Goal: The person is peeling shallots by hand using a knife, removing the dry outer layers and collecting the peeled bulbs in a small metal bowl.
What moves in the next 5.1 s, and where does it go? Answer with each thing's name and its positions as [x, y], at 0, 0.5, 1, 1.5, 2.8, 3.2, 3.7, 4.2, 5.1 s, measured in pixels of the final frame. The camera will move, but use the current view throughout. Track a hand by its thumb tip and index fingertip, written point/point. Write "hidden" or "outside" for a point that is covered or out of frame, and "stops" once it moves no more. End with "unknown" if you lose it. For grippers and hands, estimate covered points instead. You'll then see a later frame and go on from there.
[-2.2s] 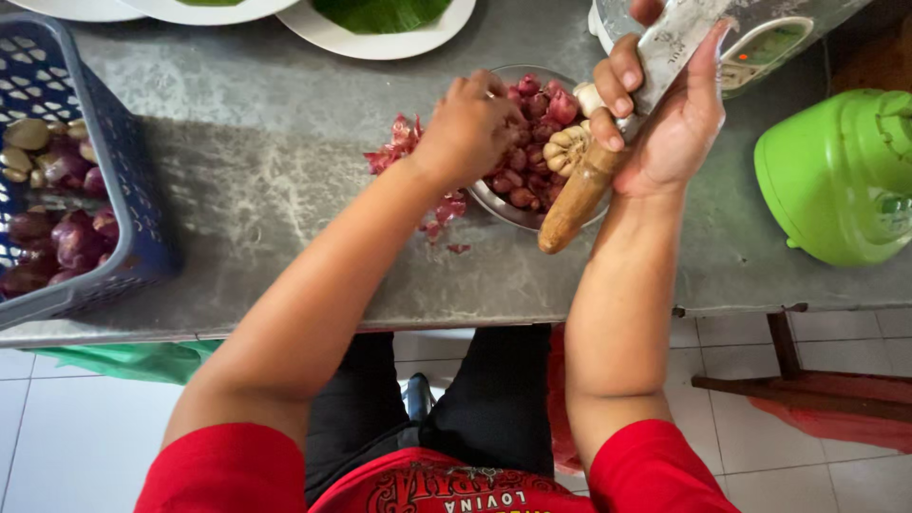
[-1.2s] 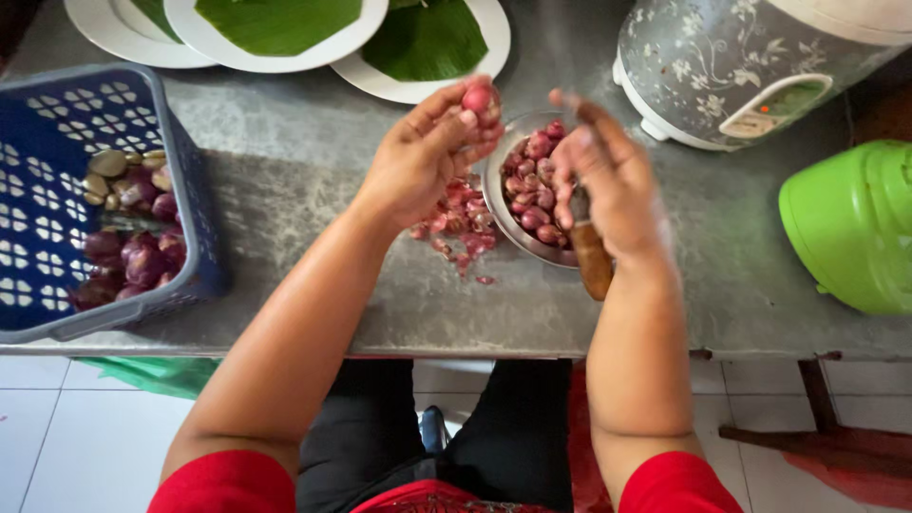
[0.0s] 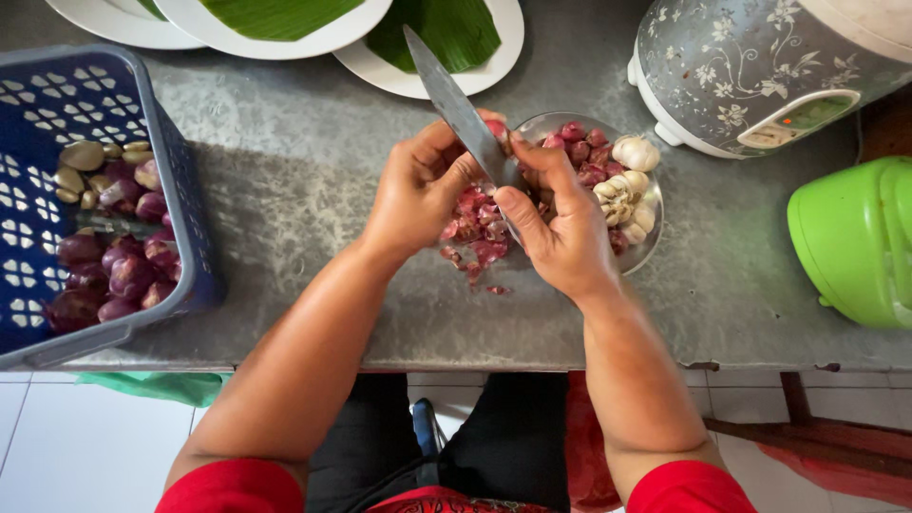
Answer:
wooden-handled kitchen knife: [499, 164] [500, 164] [510, 160] [526, 155] [496, 167] [533, 149] [527, 147] [534, 142] [496, 180]
red shallot: [493, 133] [496, 141] [492, 155] [486, 144] [487, 140] [490, 148] [474, 143] [503, 151] [468, 140]
left hand: [486, 152]/[499, 122] [489, 154]/[505, 129] [493, 161]/[506, 136] [482, 154]/[498, 117] [490, 174]/[484, 123] [484, 172]/[496, 110] [475, 147]/[473, 102] [492, 147]/[503, 124] [481, 159]/[490, 101]
right hand: [502, 196]/[517, 149] [511, 193]/[516, 161] [531, 181]/[520, 162] [550, 151]/[521, 141] [505, 205]/[509, 135] [545, 173]/[536, 117] [539, 173]/[531, 121] [544, 168]/[537, 116] [509, 202]/[515, 124]

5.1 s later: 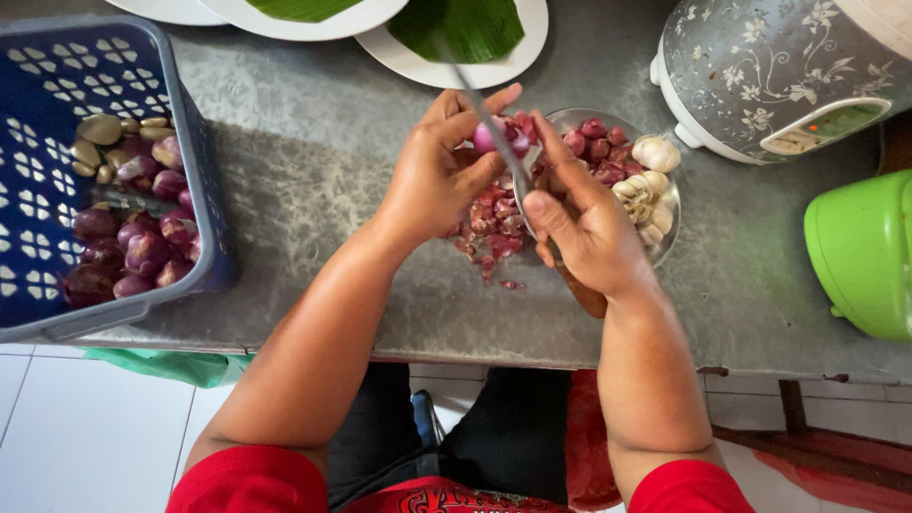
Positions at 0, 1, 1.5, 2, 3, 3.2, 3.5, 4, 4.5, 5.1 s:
wooden-handled kitchen knife: [519, 178] [556, 139] [606, 127] [523, 168] [552, 144] [579, 148] [652, 145] [746, 146] [777, 152] [697, 136]
red shallot: [492, 137] [504, 132] [470, 110] [505, 124] hidden hidden hidden hidden hidden hidden
left hand: [503, 157]/[516, 99] [505, 140]/[524, 102] [452, 102]/[468, 57] [493, 137]/[495, 87] [347, 154]/[354, 108] [109, 142]/[138, 146] [152, 204]/[150, 162] [758, 327]/[763, 290] [587, 132]/[592, 125] [526, 130]/[535, 120]
right hand: [531, 201]/[540, 123] [564, 155]/[560, 107] [605, 140]/[612, 89] [529, 194]/[535, 122] [557, 163]/[555, 152] [582, 143]/[574, 134] [693, 109]/[661, 98] [872, 120]/[794, 92] [872, 138]/[808, 110] [752, 112]/[688, 97]

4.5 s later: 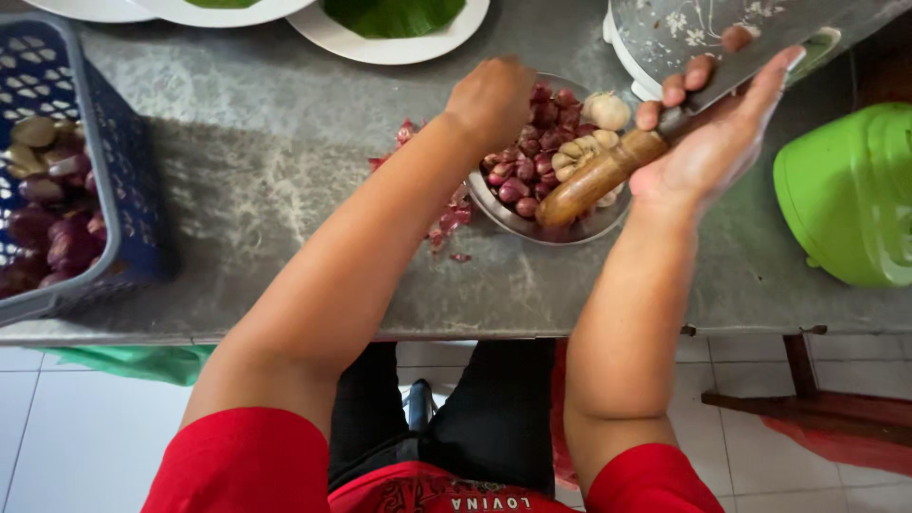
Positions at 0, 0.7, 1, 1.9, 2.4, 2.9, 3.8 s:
wooden-handled kitchen knife: [708, 88] [608, 79] [444, 116] [435, 117] [440, 113] [461, 108] [430, 130]
red shallot: hidden [450, 119] [410, 92] [427, 85] [434, 106] [425, 111] [409, 78]
left hand: [525, 94]/[531, 86] [451, 96]/[463, 85] [393, 81]/[403, 74] [429, 119]/[419, 82] [437, 125]/[428, 90] [410, 116]/[433, 80] [391, 91]/[398, 58]
right hand: [798, 60]/[736, 39] [653, 45]/[597, 39] [458, 148]/[458, 84] [446, 154]/[447, 94] [455, 142]/[446, 107] [481, 117]/[455, 108] [438, 160]/[449, 95]

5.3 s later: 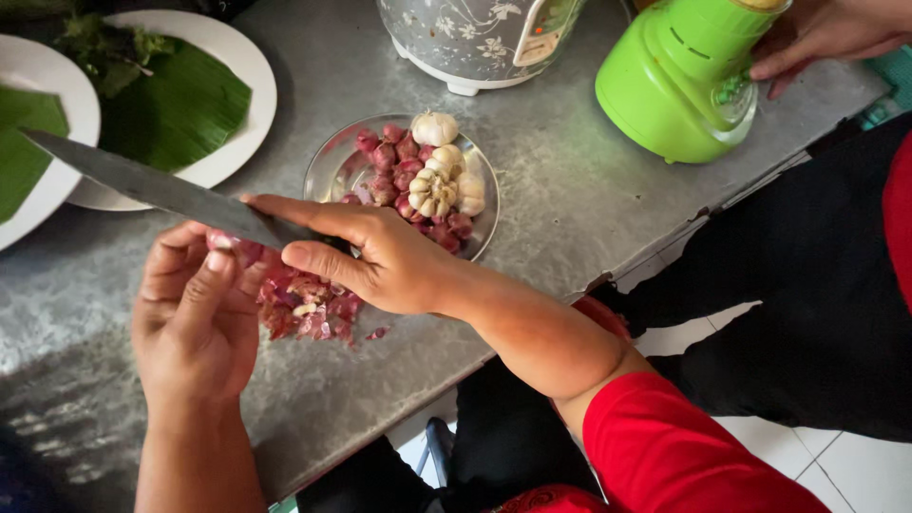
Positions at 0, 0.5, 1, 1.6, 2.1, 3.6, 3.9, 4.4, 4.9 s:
wooden-handled kitchen knife: [249, 225] [240, 248] [262, 205] [282, 248] [267, 242] [263, 249] [276, 238] [293, 209] [269, 253]
red shallot: [232, 245] [237, 231] [247, 224] [223, 226] [241, 224] [236, 241] [230, 251] [211, 232] [230, 225]
left hand: [217, 258]/[205, 232] [243, 253]/[226, 218] [236, 243]/[229, 202] [238, 240]/[198, 194] [263, 250]/[235, 222] [251, 258]/[228, 214] [241, 268]/[209, 209] [236, 247]/[195, 202] [243, 249]/[212, 209]
right hand: [288, 267]/[256, 196] [283, 283]/[247, 206] [307, 232]/[288, 219] [307, 269]/[288, 217] [298, 270]/[264, 212] [300, 280]/[267, 225] [306, 260]/[276, 213] [318, 238]/[301, 197] [298, 289]/[261, 215]

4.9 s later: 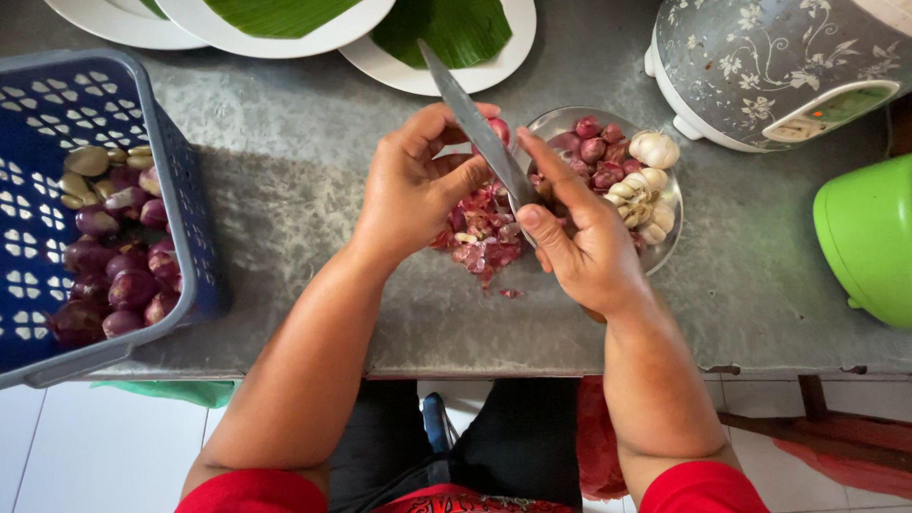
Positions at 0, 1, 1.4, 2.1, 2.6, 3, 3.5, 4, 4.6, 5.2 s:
wooden-handled kitchen knife: [512, 174] [550, 140] [509, 178] [541, 151] [517, 172] [532, 154] [504, 183] [503, 175] [510, 180] [499, 180]
red shallot: [494, 134] [493, 149] [498, 146] [497, 156] [484, 148] [494, 155] [491, 148] [497, 156] [492, 140] [490, 152]
left hand: [489, 158]/[491, 112] [488, 152]/[503, 112] [490, 163]/[502, 120] [494, 174]/[502, 112] [491, 166]/[484, 83] [495, 179]/[489, 79] [475, 183]/[468, 61] [485, 183]/[440, 37] [482, 170]/[490, 111] [485, 173]/[493, 125]
right hand: [517, 216]/[523, 140] [557, 174]/[557, 121] [520, 214]/[528, 139] [552, 186]/[543, 135] [533, 205]/[544, 146] [546, 190]/[545, 135] [510, 220]/[522, 146] [509, 216]/[515, 154] [520, 212]/[522, 143] [505, 216]/[512, 153]

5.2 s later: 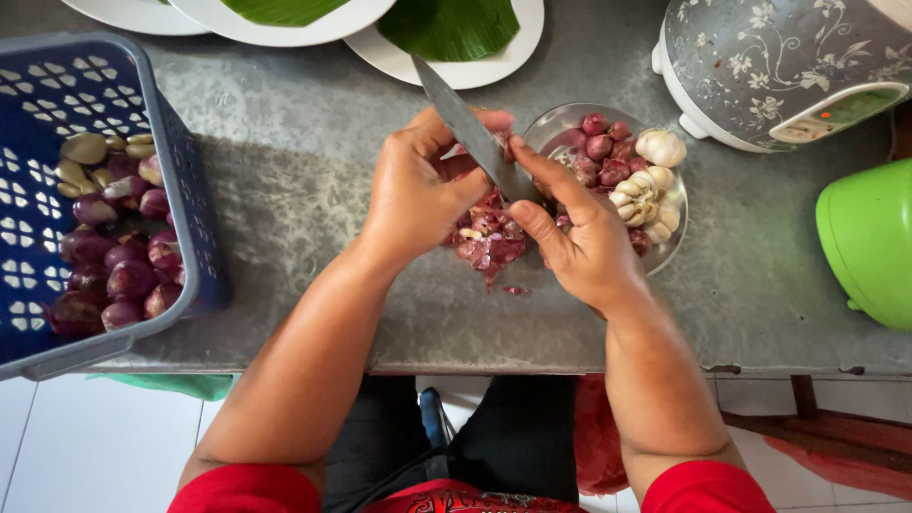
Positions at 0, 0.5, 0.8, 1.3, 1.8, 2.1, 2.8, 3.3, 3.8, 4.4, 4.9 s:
wooden-handled kitchen knife: [506, 175] [516, 168] [534, 160] [548, 153] [514, 171] [522, 173] [552, 168] [550, 170] [553, 158] [545, 157] [519, 180]
red shallot: [497, 147] [499, 151] [495, 155] [486, 120] hidden hidden hidden hidden hidden hidden hidden
red shallot: hidden hidden hidden hidden [517, 140] [525, 152] [516, 167] [499, 173] [498, 141] [511, 161] [510, 138]
left hand: [492, 168]/[500, 119] [501, 170]/[504, 128] [490, 170]/[505, 106] [480, 131]/[493, 95] [480, 136]/[504, 135] [497, 155]/[507, 150] [508, 178]/[512, 154] [490, 175]/[507, 157] [488, 159]/[502, 114] [501, 191]/[511, 125] [506, 173]/[502, 77]
right hand: [512, 212]/[519, 148] [525, 195]/[519, 157] [555, 184]/[527, 158] [556, 179]/[548, 139] [525, 211]/[545, 134] [538, 209]/[546, 149] [574, 181]/[546, 172] [577, 181]/[546, 168] [570, 164]/[537, 149] [551, 187]/[545, 135] [526, 214]/[539, 135]

